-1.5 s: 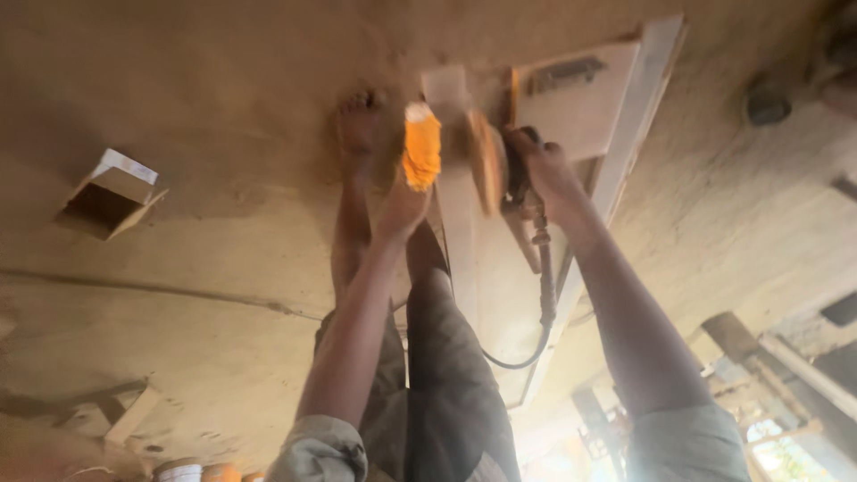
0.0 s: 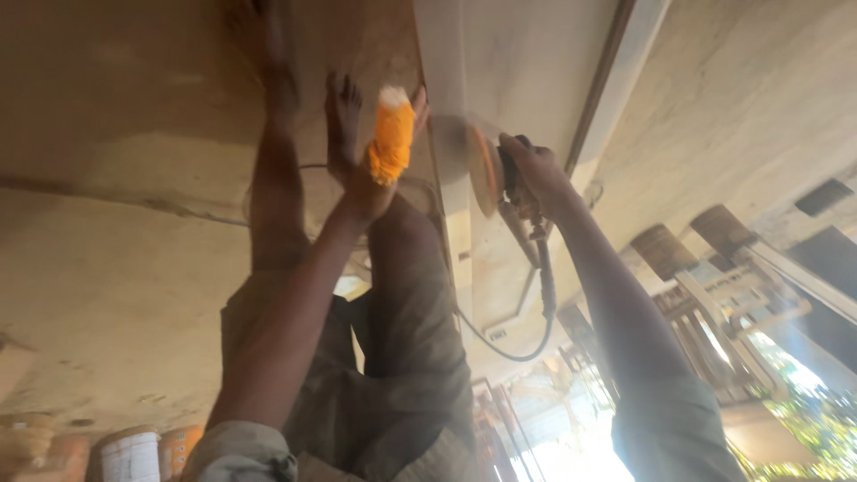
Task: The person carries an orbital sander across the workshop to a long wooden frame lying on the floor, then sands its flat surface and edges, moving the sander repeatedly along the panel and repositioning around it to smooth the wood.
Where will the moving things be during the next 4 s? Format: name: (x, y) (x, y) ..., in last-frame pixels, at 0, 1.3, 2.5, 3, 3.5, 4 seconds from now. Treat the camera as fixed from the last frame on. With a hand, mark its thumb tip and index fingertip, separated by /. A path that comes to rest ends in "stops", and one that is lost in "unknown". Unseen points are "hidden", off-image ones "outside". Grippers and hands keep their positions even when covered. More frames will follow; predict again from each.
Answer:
orbital sander with orange and green disc and air hose: (501, 171) (498, 237) (486, 283) (479, 314) (472, 331) (469, 335)
left hand: (415, 138)/(420, 92) (416, 176)/(411, 156) (447, 281)/(414, 251) (426, 286)/(424, 277) (433, 318)/(432, 295) (403, 332)/(400, 312)
right hand: (507, 140)/(499, 165) (502, 215)/(497, 228) (492, 269)/(488, 274) (480, 296)/(481, 299) (473, 319)/(474, 316) (474, 326)/(475, 330)

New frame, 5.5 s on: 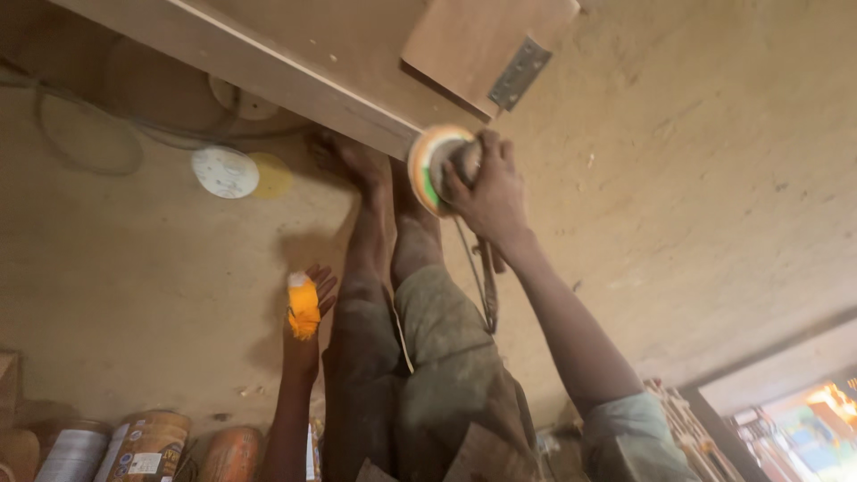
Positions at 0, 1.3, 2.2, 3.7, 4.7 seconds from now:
orbital sander with orange and green disc and air hose: (450, 170) (398, 141) outside hidden outside
left hand: (312, 298)/(313, 268) (285, 284)/(295, 257) (235, 295)/(241, 265) outside (314, 259)/(295, 221)
right hand: (446, 169)/(478, 136) (399, 148)/(432, 106) outside unknown

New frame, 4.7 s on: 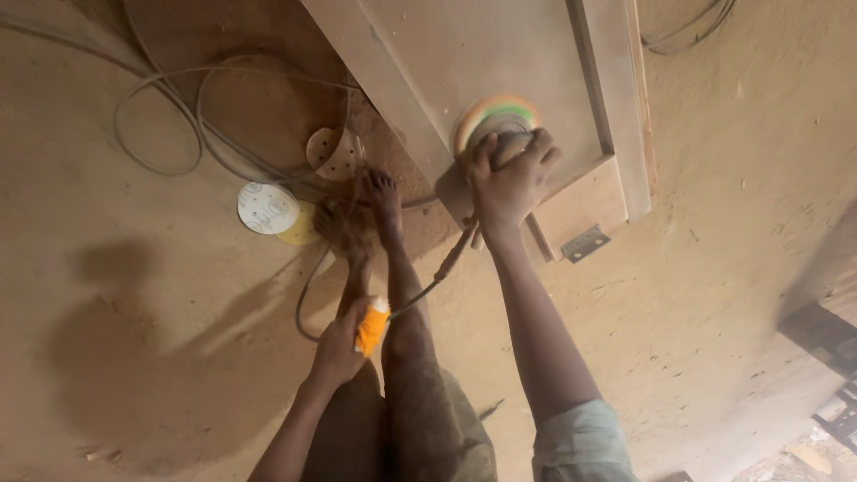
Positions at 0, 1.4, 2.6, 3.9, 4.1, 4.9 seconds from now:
orbital sander with orange and green disc and air hose: (499, 145) outside outside (503, 96) (518, 149) outside
left hand: (370, 333)/(368, 295) outside unknown
right hand: (488, 135)/(537, 127) outside outside (481, 116)/(491, 116) (509, 172)/(513, 164) outside

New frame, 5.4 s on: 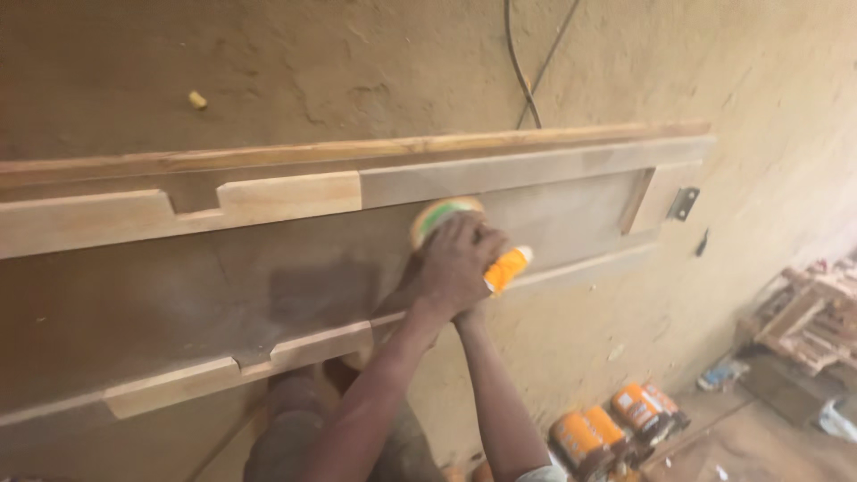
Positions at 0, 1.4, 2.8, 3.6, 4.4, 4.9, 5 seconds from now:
orbital sander with orange and green disc and air hose: (450, 234) (480, 229) (607, 209) (27, 271) (135, 268) (373, 234) (367, 234)
left hand: (500, 262)/(500, 237) (540, 246)/(544, 223) (665, 230)/(672, 207) (31, 288)/outside (162, 269)/(99, 233) (409, 237)/(402, 213) (400, 241)/(390, 219)
right hand: (453, 254)/(465, 226) (488, 248)/(509, 225) (596, 215)/(602, 210) (9, 326)/outside (158, 314)/(199, 236) (373, 263)/(390, 237) (371, 268)/(386, 238)

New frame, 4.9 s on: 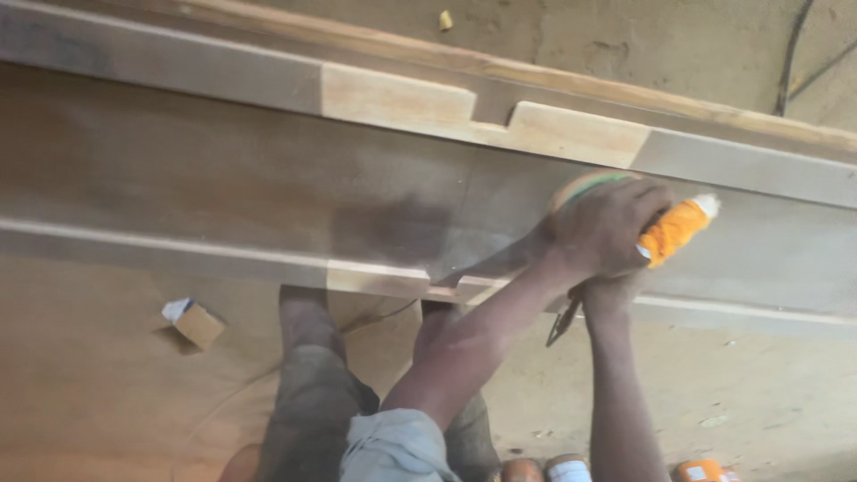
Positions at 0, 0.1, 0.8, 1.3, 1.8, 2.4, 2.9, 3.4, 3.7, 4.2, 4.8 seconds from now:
orbital sander with orange and green disc and air hose: (600, 214) (592, 212) (214, 180) outside (4, 144) (545, 240) (521, 219) (202, 177) (5, 78) outside (327, 160)
left hand: (665, 232)/(670, 203) (650, 233)/(652, 205) (161, 192)/(156, 165) outside outside (593, 263)/(579, 245) (551, 241)/(536, 221) (144, 174)/(140, 164) outside outside (308, 157)/(287, 139)
right hand: (572, 244)/(603, 222) (567, 248)/(599, 222) (267, 220)/(252, 168) outside (75, 185)/(18, 129) (536, 275)/(567, 229) (523, 263)/(538, 213) (270, 205)/(238, 170) (92, 132)/(52, 52) outside (377, 208)/(375, 160)

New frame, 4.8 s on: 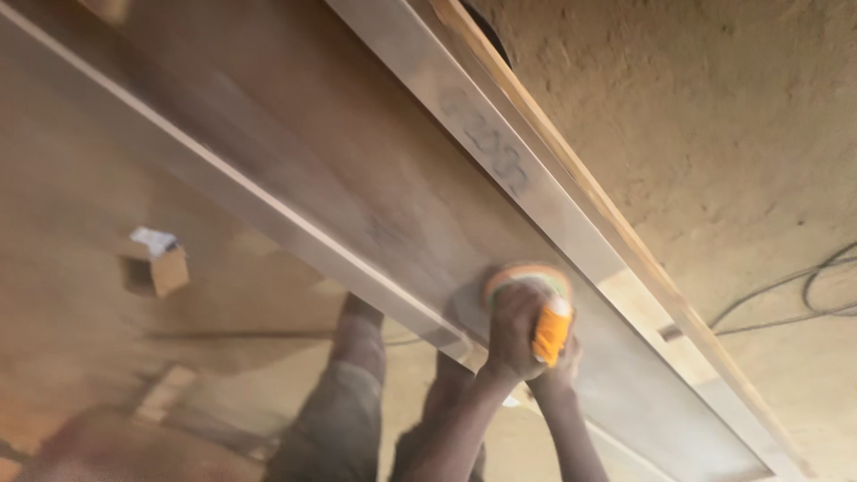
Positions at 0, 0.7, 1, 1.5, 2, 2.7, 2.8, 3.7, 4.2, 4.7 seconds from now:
orbital sander with orange and green disc and air hose: (526, 297) (412, 164) outside (237, 13) (351, 140) (601, 383) (613, 393) (296, 166) (236, 131) (513, 345)
left hand: (565, 326)/(551, 301) (398, 141)/(398, 120) outside outside (346, 142)/(345, 123) (640, 427)/(657, 411) (663, 451)/(679, 437) (293, 181)/(274, 152) (196, 129)/(191, 108) (548, 393)/(551, 365)
right hand: (515, 330)/(540, 303) (366, 219)/(377, 152) (230, 82)/outside (195, 96)/(253, 11) (305, 190)/(330, 132) (588, 388)/(599, 381) (590, 391)/(601, 389) (290, 211)/(304, 171) (226, 182)/(230, 128) (492, 361)/(507, 344)

